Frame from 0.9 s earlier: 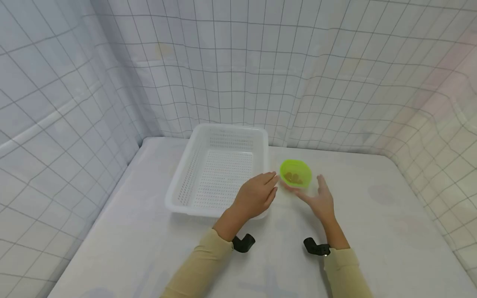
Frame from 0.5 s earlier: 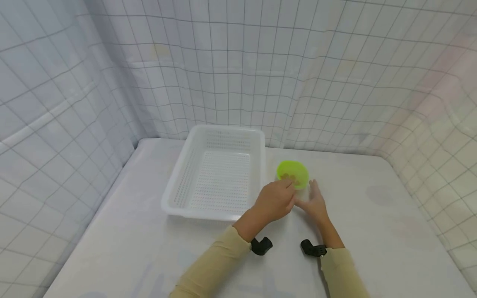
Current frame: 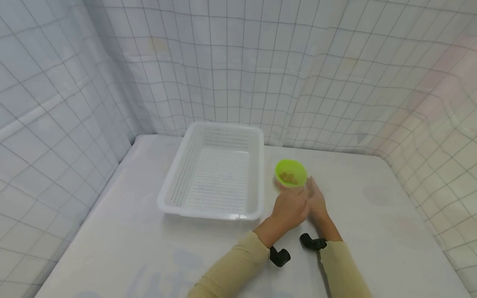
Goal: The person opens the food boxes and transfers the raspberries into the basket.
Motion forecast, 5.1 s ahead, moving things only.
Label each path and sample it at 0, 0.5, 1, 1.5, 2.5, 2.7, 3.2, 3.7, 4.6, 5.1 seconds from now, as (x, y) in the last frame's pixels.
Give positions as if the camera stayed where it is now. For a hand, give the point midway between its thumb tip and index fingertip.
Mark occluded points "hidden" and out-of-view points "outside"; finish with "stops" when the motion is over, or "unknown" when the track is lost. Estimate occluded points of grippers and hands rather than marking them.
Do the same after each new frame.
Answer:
round green plastic lid: (291, 174) (291, 174) (292, 172) (291, 172) (291, 171) (291, 172) (292, 171) (288, 162) (297, 168) (304, 195)
left hand: (296, 200) (293, 189) (293, 186) (291, 187) (291, 187) (291, 187) (293, 185) (288, 167) (280, 158) (286, 180)
right hand: (297, 183) (292, 179) (291, 178) (289, 177) (290, 177) (291, 177) (290, 178) (287, 177) (284, 182) (286, 174)

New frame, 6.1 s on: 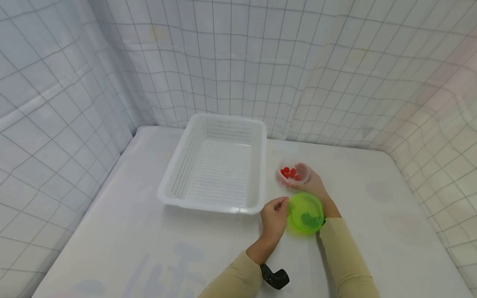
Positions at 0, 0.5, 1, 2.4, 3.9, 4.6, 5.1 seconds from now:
round green plastic lid: (306, 214) (297, 217) (289, 218) (283, 218) stops
left hand: (280, 198) (270, 205) (262, 210) (256, 211) (296, 179) (297, 173) (290, 174)

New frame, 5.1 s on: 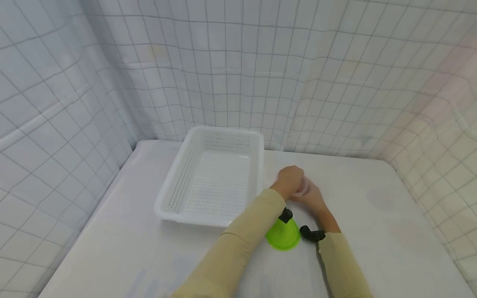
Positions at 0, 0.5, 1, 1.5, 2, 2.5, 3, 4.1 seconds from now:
left hand: (288, 184) (287, 183) (291, 188) (293, 190) (296, 185) (296, 161) (271, 149) (232, 165)

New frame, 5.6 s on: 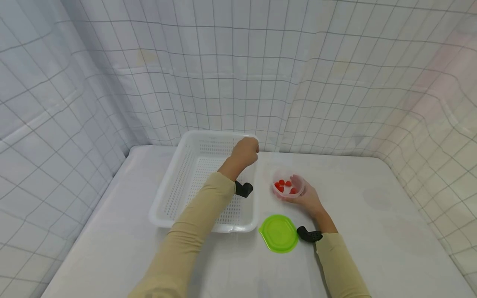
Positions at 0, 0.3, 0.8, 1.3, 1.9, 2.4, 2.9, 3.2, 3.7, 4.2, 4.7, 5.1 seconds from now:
left hand: (247, 152) (261, 157) (273, 166) (280, 173) (283, 180) (282, 184) (283, 186) (283, 186) (285, 187) (287, 182) (280, 169) (269, 159)

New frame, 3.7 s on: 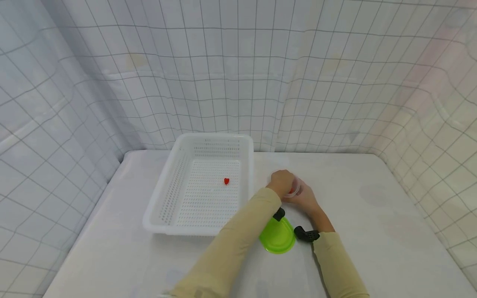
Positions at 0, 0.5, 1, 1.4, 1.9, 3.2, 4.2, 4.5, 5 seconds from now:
small red raspberry: hidden hidden hidden hidden (262, 154) (233, 159) hidden hidden hidden
left hand: (281, 186) (283, 181) (275, 168) (263, 159) (251, 156) (224, 162) (213, 174) stops

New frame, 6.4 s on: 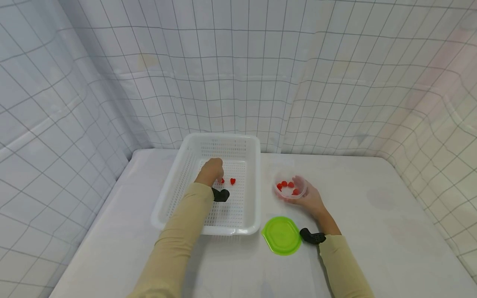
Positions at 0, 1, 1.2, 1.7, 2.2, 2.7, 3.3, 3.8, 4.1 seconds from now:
left hand: (213, 175) (233, 156) (242, 156) (255, 159) (264, 163) (269, 165) (280, 174) (283, 180) (283, 182)

